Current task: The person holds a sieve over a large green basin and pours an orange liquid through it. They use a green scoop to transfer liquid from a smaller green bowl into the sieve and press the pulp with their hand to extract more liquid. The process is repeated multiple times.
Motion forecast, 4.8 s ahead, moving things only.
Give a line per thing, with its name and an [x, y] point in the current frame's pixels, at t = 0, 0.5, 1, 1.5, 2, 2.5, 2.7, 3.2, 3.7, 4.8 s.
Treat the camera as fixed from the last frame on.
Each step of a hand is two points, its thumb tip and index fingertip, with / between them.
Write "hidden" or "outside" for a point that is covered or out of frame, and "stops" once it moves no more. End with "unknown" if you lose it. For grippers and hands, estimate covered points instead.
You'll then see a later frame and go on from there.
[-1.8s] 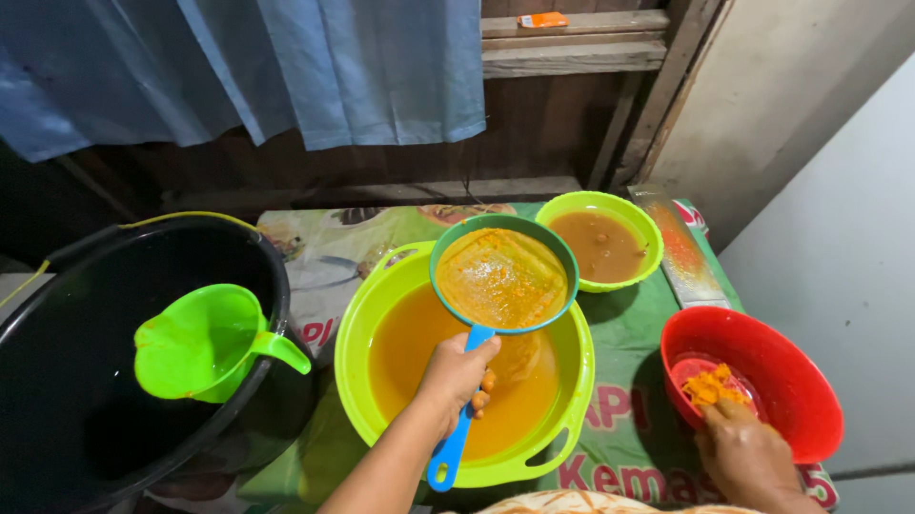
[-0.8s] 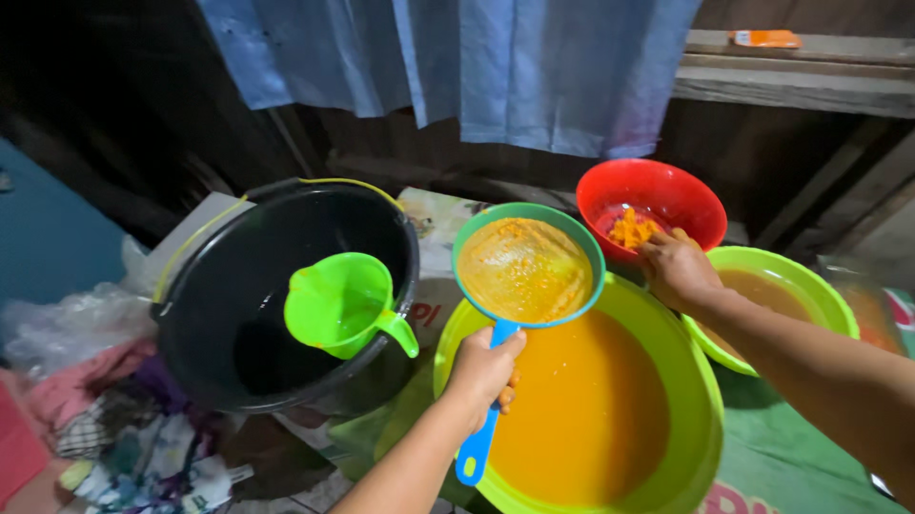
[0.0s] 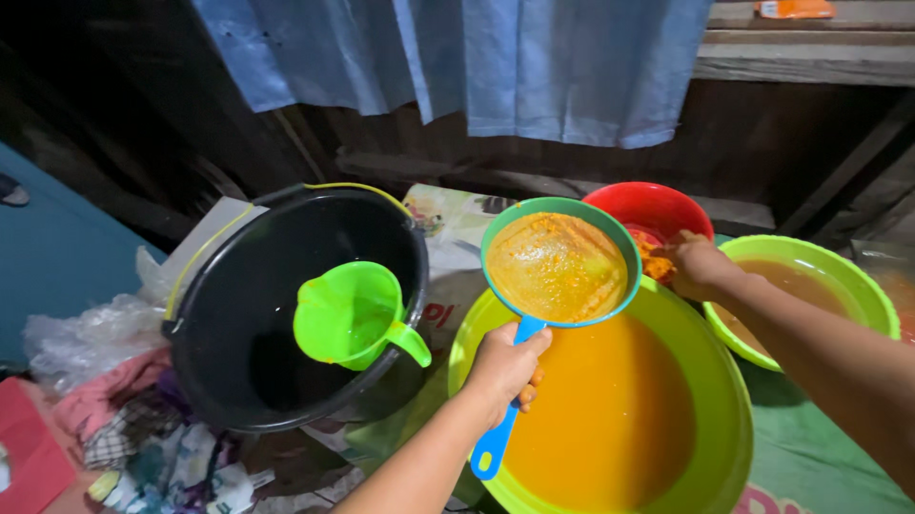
green sieve with blue handle: [559, 266] [598, 285] [618, 303] [647, 325] [669, 355] [661, 367] [665, 371] [688, 378] [672, 375] [673, 383]
small lime green bowl: [798, 303] [794, 303] [804, 316] [830, 404] [871, 504] outside outside outside stops
left hand: [547, 333]/[542, 345] [584, 353]/[575, 366] [600, 377]/[591, 387] [617, 398]/[610, 408] [624, 424]/[613, 437] [617, 433]/[606, 446] [622, 435]/[609, 447] [640, 445]/[629, 456] [630, 444]/[624, 456] [632, 452]/[621, 463]
right hand: [672, 274]/[648, 253] [824, 332]/[782, 389] [786, 372]/[775, 377] [825, 476]/[823, 484] outside outside outside outside/[794, 490] outside [864, 513]/[854, 497]

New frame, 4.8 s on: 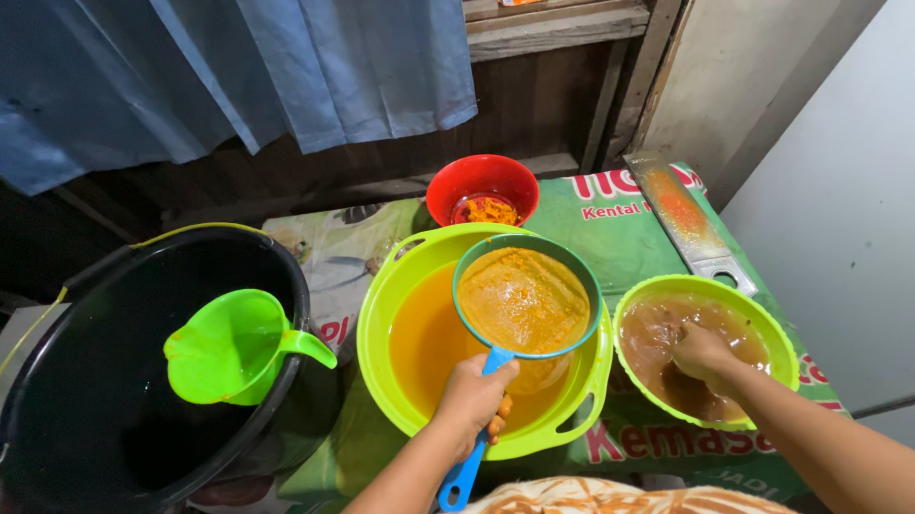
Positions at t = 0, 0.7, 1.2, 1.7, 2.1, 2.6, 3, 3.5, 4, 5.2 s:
green sieve with blue handle: [525, 298] [529, 295] [529, 294] [525, 295] [519, 294] [522, 293] [523, 295] [522, 294] [523, 295] [486, 302]
left hand: [514, 364]/[511, 378] [518, 361]/[517, 373] [518, 360]/[515, 373] [513, 362]/[512, 372] [509, 361]/[506, 374] [511, 360]/[510, 371] [514, 360]/[512, 373] [512, 362]/[509, 372] [512, 363]/[509, 372] [486, 359]/[488, 369]
right hand: [678, 342]/[672, 335] [687, 345]/[691, 351] [687, 356]/[690, 365] [682, 341]/[679, 341] [641, 352]/[635, 325] [672, 370]/[679, 372] [649, 392]/[642, 387] [665, 336]/[677, 351] [675, 341]/[680, 343] [679, 316]/[674, 309]

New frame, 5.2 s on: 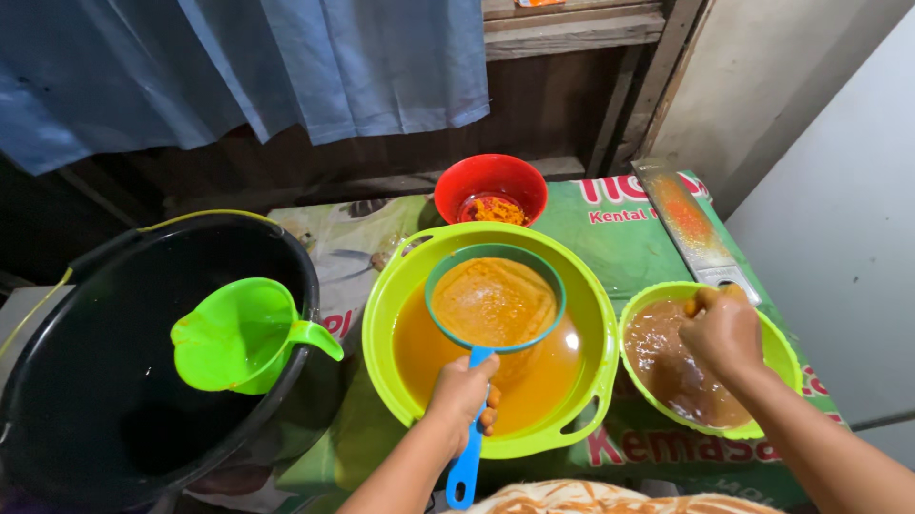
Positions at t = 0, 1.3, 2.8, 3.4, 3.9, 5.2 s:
green sieve with blue handle: [495, 300] [518, 260] [476, 280] [464, 294] [446, 303] [527, 316]
flat metal grater: [691, 228] [687, 228] [524, 195] [499, 197] [504, 206] [504, 206]
green plastic scoop: [239, 336] [239, 336] [239, 336] [239, 336] [245, 333] [727, 296]
left hand: [493, 357]/[495, 368] [526, 323]/[525, 336] [491, 342]/[493, 354] [473, 361]/[475, 374] [433, 379]/[441, 389] [504, 382]/[502, 394]
right hand: [687, 322]/[682, 315] [713, 284]/[716, 287] [587, 235]/[590, 230] [550, 229]/[545, 221] [320, 344]/[313, 305] [723, 321]/[759, 336]

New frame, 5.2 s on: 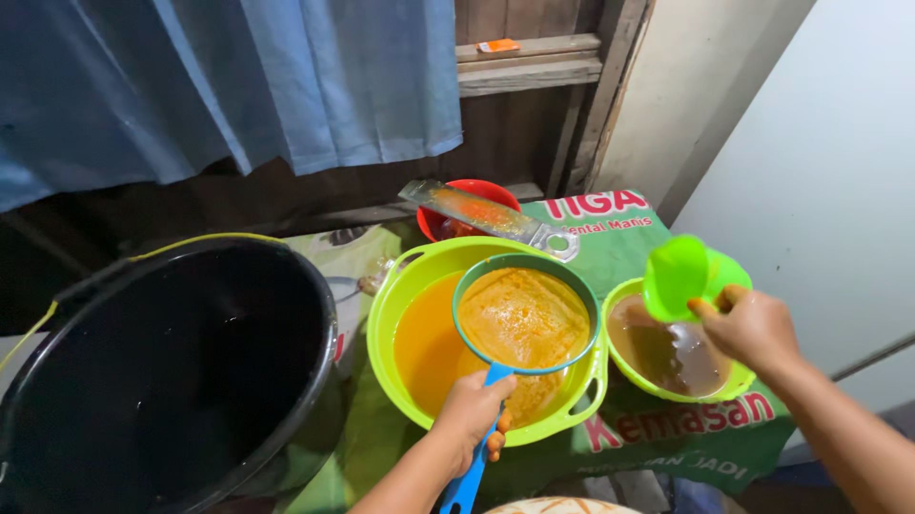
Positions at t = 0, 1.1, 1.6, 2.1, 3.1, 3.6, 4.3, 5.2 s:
green sieve with blue handle: [525, 316] [532, 322] [529, 326] [523, 325] [508, 324] [510, 326] stops
green plastic scoop: [692, 281] [675, 335] [672, 307] [622, 288] [587, 276] [564, 276] [603, 250] [690, 320]
left hand: [511, 379]/[510, 393] [522, 385]/[519, 399] [522, 391]/[519, 403] [519, 392]/[517, 407] stops
right hand: [691, 304]/[722, 314] [715, 337]/[715, 352] [726, 307]/[725, 319] [667, 259]/[660, 270] [609, 257]/[632, 249] [574, 293]/[599, 281] [645, 247]/[653, 261] [682, 353]/[704, 347]

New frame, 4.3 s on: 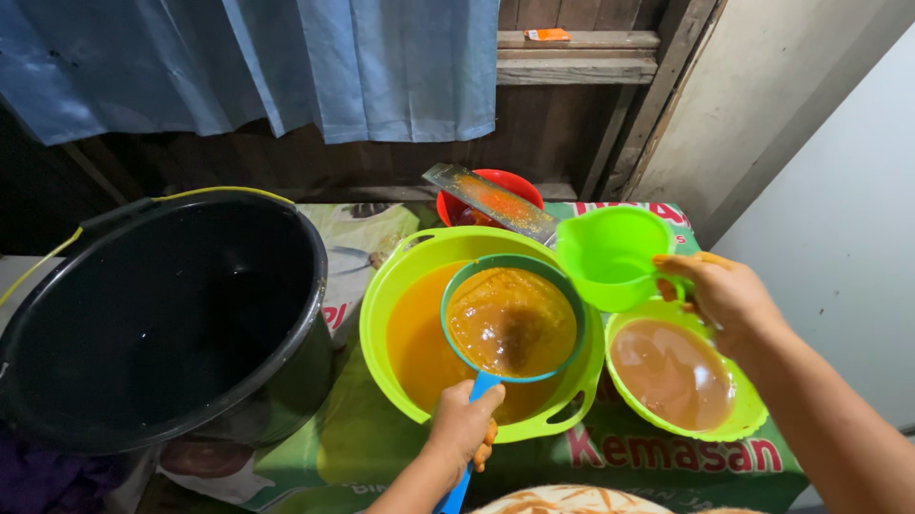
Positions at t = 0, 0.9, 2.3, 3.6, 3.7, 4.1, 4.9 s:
green plastic scoop: [616, 257] [702, 347] [666, 305] [562, 260] [550, 261] [594, 257] [695, 355]
right hand: [662, 261]/[668, 277] [688, 380]/[713, 378] [725, 306]/[729, 320] [573, 306]/[598, 297] [564, 319]/[587, 310] [631, 271]/[644, 288] [685, 383]/[709, 381]

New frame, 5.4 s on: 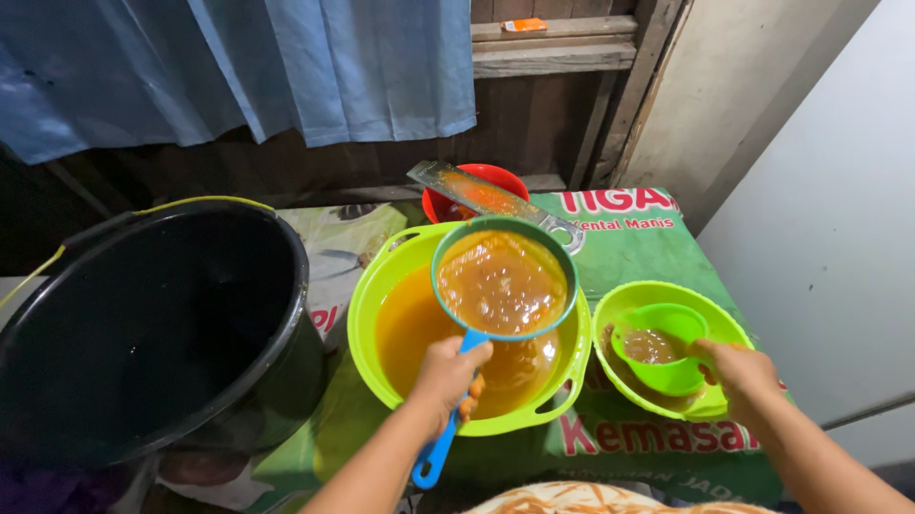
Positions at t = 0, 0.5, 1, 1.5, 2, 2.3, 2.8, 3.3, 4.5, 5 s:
green sieve with blue handle: [505, 280] [490, 255] [485, 253] [480, 253] [475, 262] [472, 267] [464, 272] [447, 269] [447, 243] [456, 236]
green plastic scoop: [663, 347] [699, 289] [608, 235] [539, 226] [501, 216] [476, 209] [642, 278] [658, 345] [566, 335] [566, 335]
left hand: [487, 348]/[482, 360] [472, 315]/[466, 326] [468, 310]/[464, 319] [464, 310]/[460, 319] [458, 317]/[452, 330] [455, 324]/[446, 340] [448, 331]/[444, 340] [429, 327]/[424, 340] [422, 294]/[420, 307] [424, 284]/[416, 295]
right hand: [693, 346]/[701, 363] [743, 292]/[745, 309] [663, 224]/[671, 231] [584, 211]/[601, 215] [523, 214]/[551, 204] [510, 255]/[527, 238] [697, 262]/[702, 288] [697, 315]/[732, 301] [453, 243]/[453, 230] [479, 255]/[464, 253]

